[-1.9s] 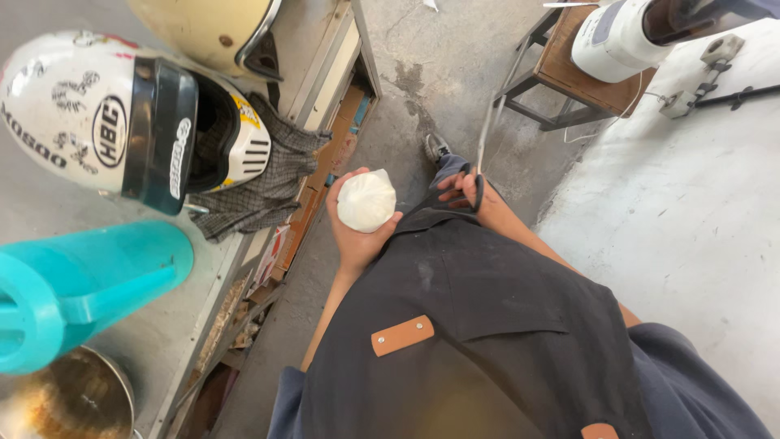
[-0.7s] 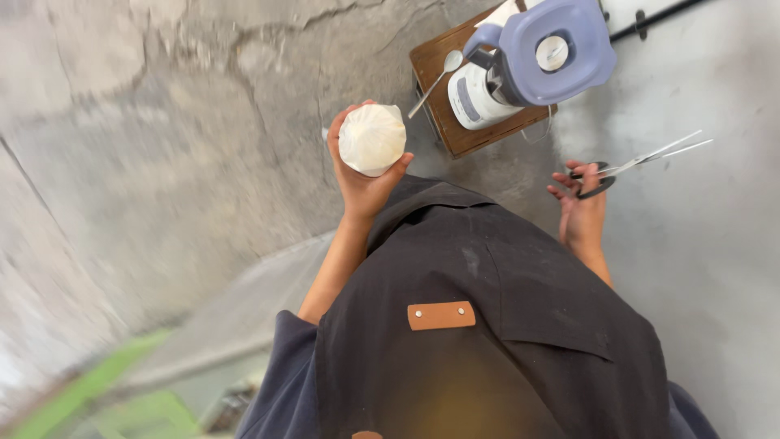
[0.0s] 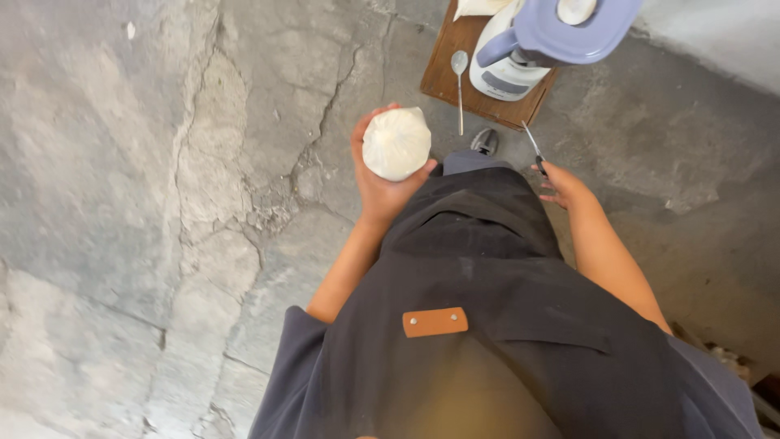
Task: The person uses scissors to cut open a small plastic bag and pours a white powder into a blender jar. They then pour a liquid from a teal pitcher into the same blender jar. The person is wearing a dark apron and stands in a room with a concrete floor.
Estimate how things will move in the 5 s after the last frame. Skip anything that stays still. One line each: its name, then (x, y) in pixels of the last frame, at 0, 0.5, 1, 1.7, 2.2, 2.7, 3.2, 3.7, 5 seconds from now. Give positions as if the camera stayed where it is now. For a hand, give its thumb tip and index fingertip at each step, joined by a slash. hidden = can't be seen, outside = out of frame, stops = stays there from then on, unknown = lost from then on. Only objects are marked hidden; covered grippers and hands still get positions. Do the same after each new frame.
black-handled scissors: (537, 155) (531, 112) (521, 106) (525, 100) stops
labeled plastic bag of white powder: (396, 144) (398, 168) (421, 161) (462, 116) (449, 112) (464, 87) (505, 84) stops
lavender blender lid: (576, 15) (576, 15) (576, 15) (576, 15) (576, 3) (569, 1) outside outside (578, 6)
left hand: (434, 166)/(375, 114) (435, 190)/(382, 139) (453, 186)/(406, 130) (500, 140)/(443, 86) (485, 137)/(431, 79) (480, 117)/(462, 50) (504, 118)/(508, 57) (503, 118)/(508, 60) (501, 116)/(504, 62)
right hand: (538, 161)/(530, 168) (525, 114)/(537, 113) (512, 120)/(516, 111) (568, 82)/(508, 44) (580, 27)/(521, 31) (571, 24)/(516, 22) (553, 15)/(519, 18) (543, 17)/(516, 12) outside

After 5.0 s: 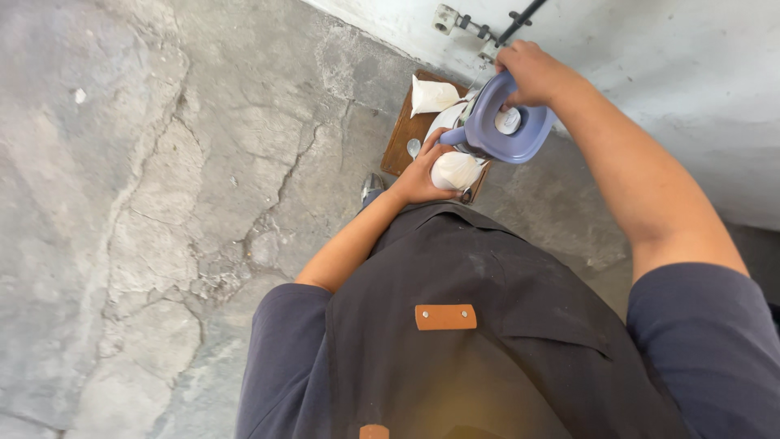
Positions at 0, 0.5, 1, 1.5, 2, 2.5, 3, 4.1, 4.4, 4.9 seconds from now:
labeled plastic bag of white powder: (456, 172) (454, 173) (453, 173) (454, 171) (453, 173) (454, 171) (455, 171) (454, 171) (453, 178) (456, 188)
lavender blender lid: (509, 118) (511, 120) (510, 120) (512, 120) (514, 120) (517, 117) (520, 117) (512, 90) (513, 91) (521, 91)
left hand: (458, 197)/(457, 156) (456, 198)/(457, 156) (458, 197)/(457, 156) (461, 196)/(458, 156) (460, 196)/(458, 157) (460, 195)/(458, 155) (461, 195)/(458, 155) (462, 194)/(457, 154) (460, 201)/(456, 161) (464, 214)/(460, 169)
right hand: (507, 111)/(503, 74) (510, 113)/(515, 74) (522, 119)/(550, 98) (525, 119)/(554, 96) (536, 113)/(554, 98) (540, 112)/(557, 97) (545, 115)/(564, 99) (538, 70)/(542, 63) (539, 68)/(541, 68) (552, 65)/(545, 65)

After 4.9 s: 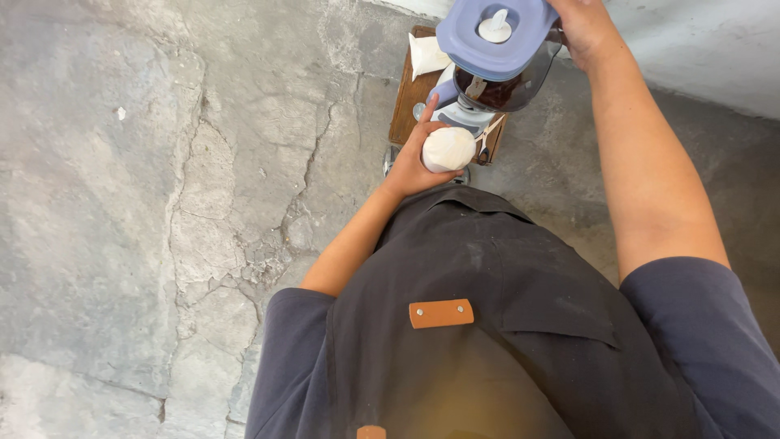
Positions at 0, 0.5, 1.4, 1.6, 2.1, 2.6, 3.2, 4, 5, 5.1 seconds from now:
labeled plastic bag of white powder: (448, 149) (475, 144) (568, 172) (576, 165) (576, 143) (556, 119) (562, 101) stops
lavender blender lid: (496, 27) (503, 27) (508, 27) (508, 27) (504, 29) (503, 25) (479, 7) stops
left hand: (461, 175)/(450, 127) (489, 175)/(480, 118) (574, 215)/(590, 149) (582, 211)/(595, 133) (486, 79)/(494, 17) (475, 72)/(486, 32) (465, 66)/(466, 20) stops
right hand: outside outside (605, 151)/(547, 135) (618, 187)/(568, 135) (599, 168)/(571, 123) (573, 134)/(558, 105) (571, 103)/(583, 83) (569, 94)/(586, 77) stops

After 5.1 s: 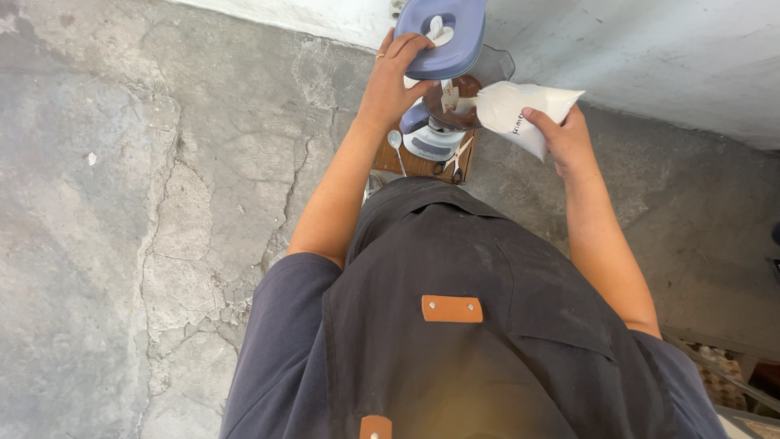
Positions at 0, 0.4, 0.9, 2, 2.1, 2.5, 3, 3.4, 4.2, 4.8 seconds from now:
labeled plastic bag of white powder: (523, 113) (522, 114) (522, 112) (520, 109) (520, 107) (516, 101) (500, 88) (500, 81) (495, 85) (500, 76)
lavender blender lid: (439, 34) (439, 35) (439, 34) (438, 36) (437, 37) (438, 39) (437, 42) (434, 45) stops
right hand: (528, 112)/(540, 95) (530, 111)/(540, 96) (535, 109)/(545, 94) (531, 113)/(546, 89) (532, 109)/(544, 88) (542, 90)/(536, 84) (517, 71)/(511, 73) (508, 71)/(513, 62) (502, 84)/(511, 64) (507, 79)/(519, 61)

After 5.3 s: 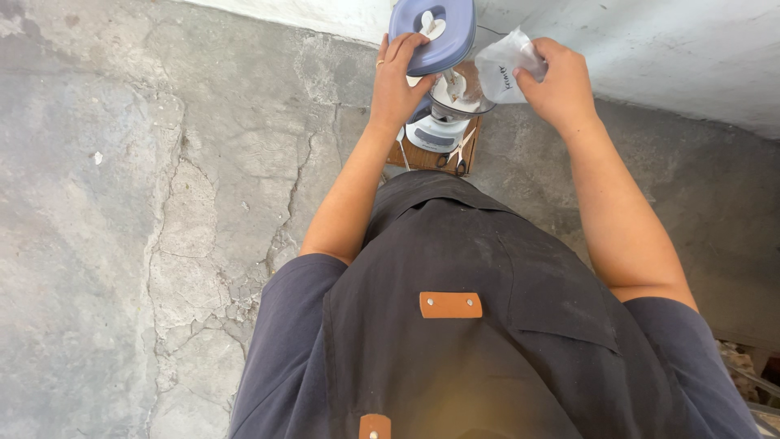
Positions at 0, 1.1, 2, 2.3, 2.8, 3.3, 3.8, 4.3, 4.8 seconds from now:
labeled plastic bag of white powder: (507, 68) (523, 87) (520, 160) (479, 180) (394, 173) (387, 140) (395, 93) stops
knotted plastic bag of cream-white powder: hidden hidden (408, 61) (408, 61) (413, 70) (399, 70) (308, 70) (364, 130) (483, 187)
lavender blender lid: (431, 28) (450, 40) (475, 70) stops
left hand: (435, 76)/(424, 41) (450, 88)/(445, 50) (445, 100)/(438, 73) (368, 103)/(364, 90) (413, 80)/(418, 70) (421, 76)/(422, 74) (307, 89)/(315, 86) (359, 150)/(366, 145) (419, 134)/(471, 101)
right hand: (516, 71)/(527, 53) (540, 92)/(548, 81) (538, 168)/(529, 162) (496, 192)/(492, 181) (395, 195)/(395, 190) (384, 161)/(390, 162) (374, 122)/(385, 126) (362, 167)/(376, 144) (526, 208)/(527, 206)

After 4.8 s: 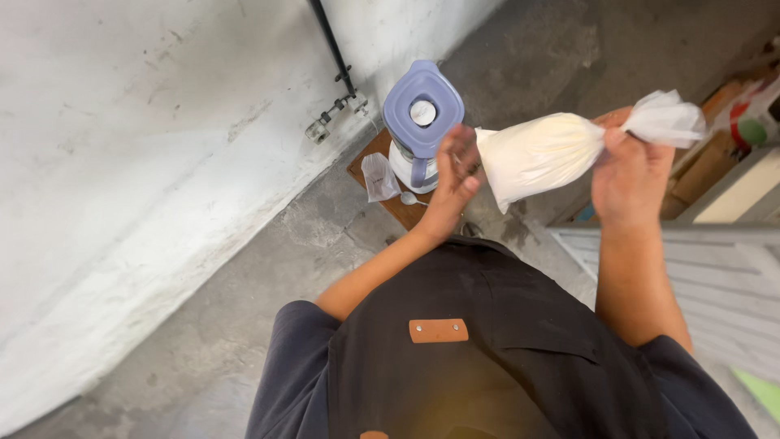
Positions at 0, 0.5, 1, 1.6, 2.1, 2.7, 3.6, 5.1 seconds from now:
black-handled scissors: (459, 161) (459, 161) (459, 161) (471, 164) (538, 172) (519, 189) (520, 126) (491, 153)
knotted plastic bag of cream-white powder: (542, 156) (549, 168) (498, 273) (498, 278) (485, 221) (477, 211) (455, 236) (541, 207)
left hand: (472, 178)/(465, 125) (505, 163)/(531, 151) (464, 275)/(495, 250) (465, 287)/(491, 261) (454, 232)/(482, 204) (449, 229)/(471, 203) (424, 258)/(450, 224) (505, 205)/(524, 193)
right hand: (593, 133)/(593, 132) (626, 155)/(609, 147) (495, 168)/(494, 168) (474, 173)/(479, 164) (551, 201)/(539, 170) (553, 230)/(544, 175) (526, 152)/(521, 144) (558, 184)/(514, 198)

